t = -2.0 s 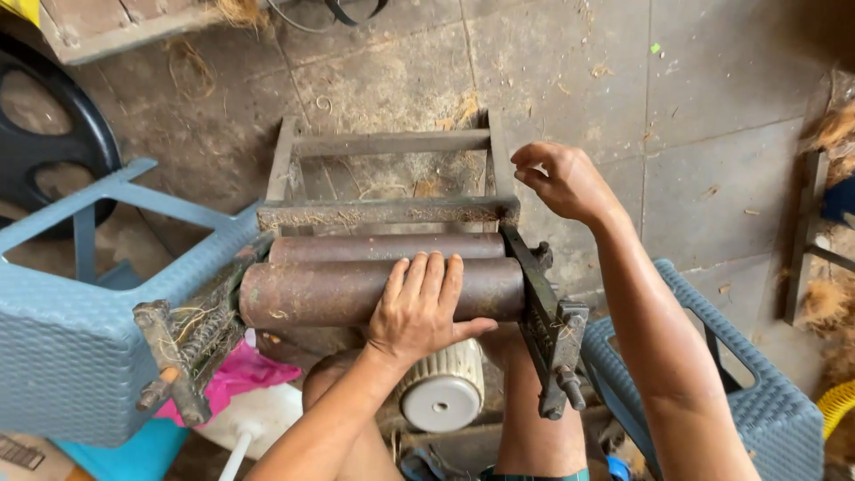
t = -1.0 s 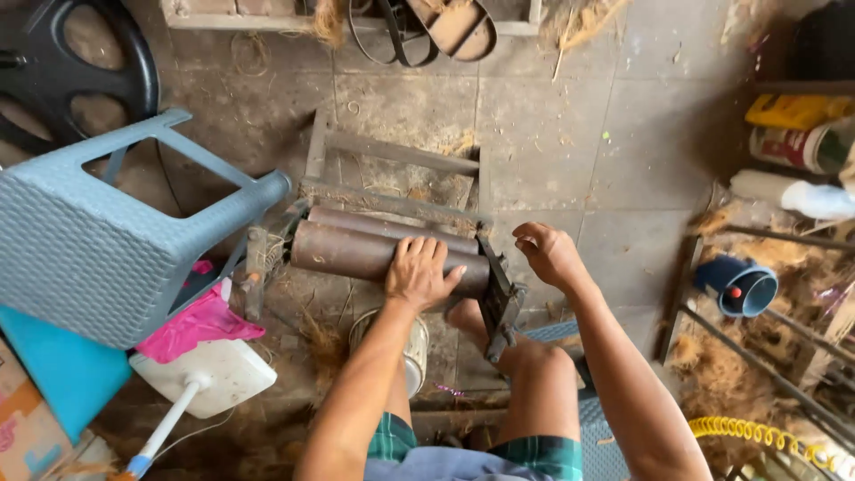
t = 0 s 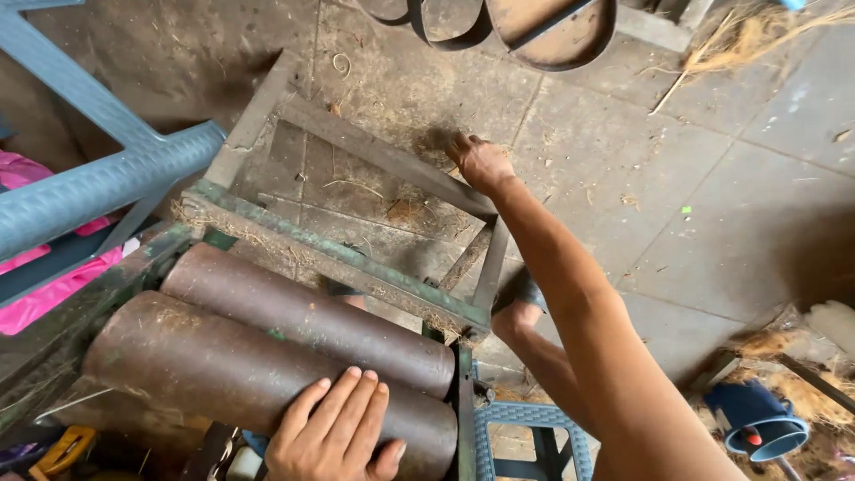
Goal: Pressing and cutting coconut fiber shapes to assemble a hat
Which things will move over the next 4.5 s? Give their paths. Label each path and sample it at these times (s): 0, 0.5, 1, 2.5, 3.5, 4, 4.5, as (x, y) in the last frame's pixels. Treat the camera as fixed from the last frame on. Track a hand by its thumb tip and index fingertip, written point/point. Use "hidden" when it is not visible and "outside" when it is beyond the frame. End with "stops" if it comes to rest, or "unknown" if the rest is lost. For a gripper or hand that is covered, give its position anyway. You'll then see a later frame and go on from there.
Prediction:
small triangular coconut fiber piece: (452, 150) (455, 157) outside hidden hidden outside outside
left hand: (402, 446)/(384, 389) (399, 442)/(381, 386) (395, 458)/(380, 410) unknown
right hand: (473, 159)/(449, 150) (466, 158)/(451, 161) (678, 405)/(688, 407) unknown

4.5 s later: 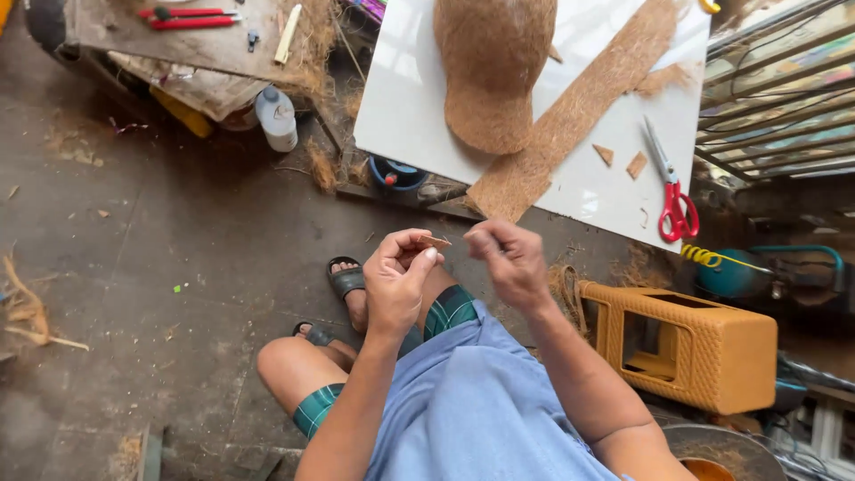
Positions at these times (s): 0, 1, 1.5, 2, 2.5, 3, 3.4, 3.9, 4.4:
red-handled scissors: (671, 194) (695, 197) (518, 348) (485, 365) (485, 360) (482, 355) (483, 354) (479, 348) (488, 281)
small triangular coconut fiber piece: (436, 242) (507, 312) (465, 339) (421, 372) (420, 360) (420, 354) (418, 347) (418, 343) (435, 328)
left hand: (433, 251)/(427, 232) (503, 320)/(500, 309) (463, 344)/(459, 333) (432, 375)/(414, 362) (427, 364)/(406, 359) (431, 354)/(410, 352) (425, 349)/(405, 348) (428, 344)/(403, 337) (429, 340)/(420, 325)
right hand: (471, 231)/(465, 241) (695, 219)/(705, 196) (549, 394)/(525, 340) (524, 412)/(489, 360) (517, 404)/(487, 355) (515, 398)/(486, 351) (515, 397)/(486, 351) (512, 391)/(485, 345) (481, 344)/(492, 285)

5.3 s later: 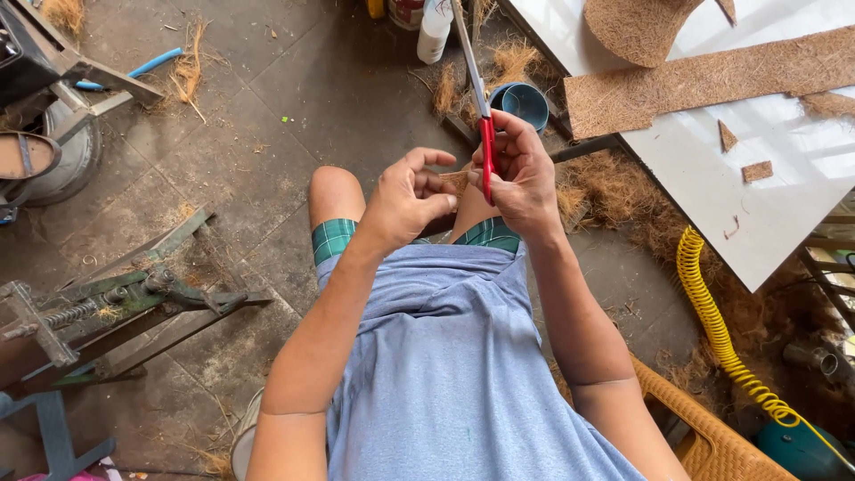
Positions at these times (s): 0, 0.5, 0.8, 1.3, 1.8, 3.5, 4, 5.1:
red-handled scissors: (484, 112) (475, 207) (472, 218) (470, 215) (481, 203) hidden hidden hidden
small triangular coconut fiber piece: (456, 175) (412, 144) (421, 142) (421, 142) (419, 147) (278, 291) (233, 304) (314, 271)
left hand: (454, 202)/(453, 159) (426, 160)/(403, 131) (435, 160)/(408, 131) (435, 160)/(408, 136) (428, 159)/(414, 137) (288, 296)/(270, 280) (231, 319)/(224, 306) (101, 376)/(90, 371)
right hand: (465, 172)/(495, 111) (473, 254)/(481, 202) (472, 265)/(475, 214) (471, 265)/(474, 216) (475, 256)/(485, 211) (477, 166)/(472, 141) (245, 298)/(240, 288) (320, 266)/(321, 260)

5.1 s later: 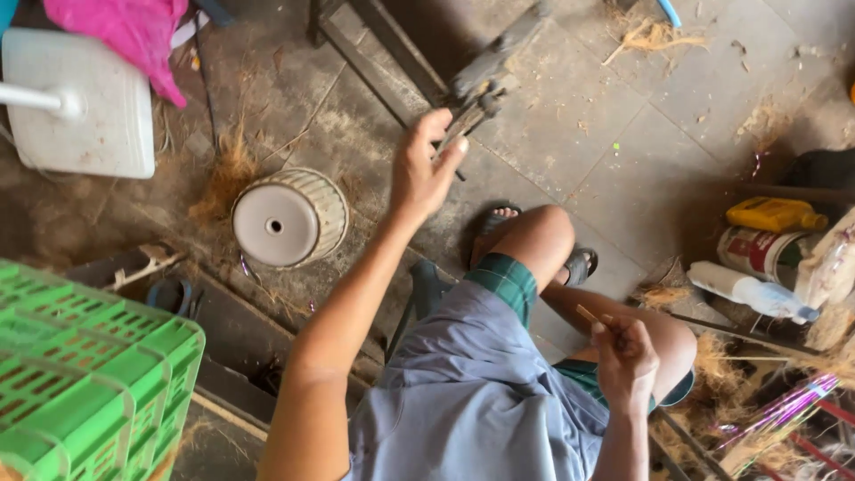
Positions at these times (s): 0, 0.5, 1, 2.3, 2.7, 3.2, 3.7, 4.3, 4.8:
small triangular coconut fiber piece: (588, 315) (637, 195) (699, 210) outside outside outside (812, 461) (624, 303) (606, 338)
left hand: (459, 139)/(445, 110) (483, 66)/(457, 60) (502, 73)/(482, 37) outside outside outside outside/(849, 474) (658, 307)/(654, 301) (628, 356)/(628, 346)
right hand: (600, 327)/(606, 326) (659, 194)/(658, 189) (720, 203)/(717, 197) outside outside outside outside outside (468, 425)/(469, 444)

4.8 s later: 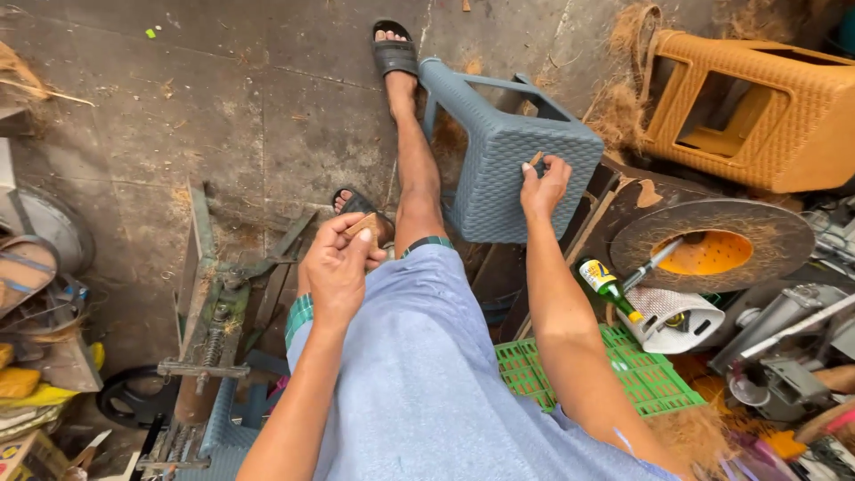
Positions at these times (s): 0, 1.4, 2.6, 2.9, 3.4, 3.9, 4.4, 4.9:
red-handled scissors: hidden outside outside outside outside outside outside (670, 1)
small triangular coconut fiber piece: (362, 227) outside outside stops
small coconut fiber scrap: (536, 160) outside outside outside outside outside outside outside
left hand: (365, 232)/(359, 214) outside outside (579, 3)/outside outside outside outside outside
right hand: (526, 165)/(545, 159) (732, 3)/outside outside outside outside outside (670, 66)/outside (668, 68)/outside

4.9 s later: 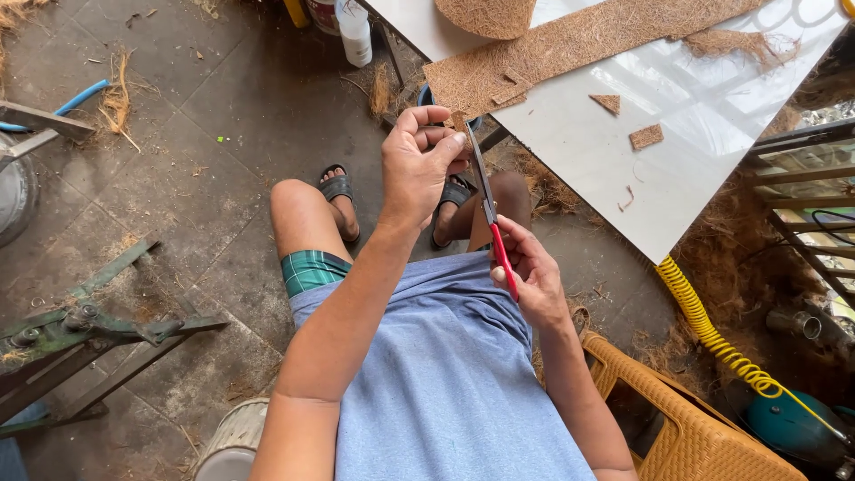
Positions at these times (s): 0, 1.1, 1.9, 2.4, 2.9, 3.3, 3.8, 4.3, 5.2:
red-handled scissors: (492, 218) (495, 220) (497, 221) (613, 187) (660, 149) stops
small coconut fiber scrap: (458, 123) (464, 129) (464, 134) (466, 142) (472, 150) (489, 160) (497, 130) (570, 5) outside
left hand: (463, 136)/(448, 115) (466, 142)/(451, 119) (467, 146)/(451, 121) (467, 148)/(459, 137) (470, 145)/(464, 142) (487, 152)/(477, 152) (499, 140)/(494, 136) (452, 11)/outside outside
right hand: (493, 271)/(501, 217) (495, 271)/(505, 220) (495, 271)/(506, 222) (589, 231)/(623, 195) (636, 187)/(665, 168) (574, 177)/(587, 156) (505, 140)/(503, 129) (569, 11)/(576, 5) (506, 84)/(520, 74)

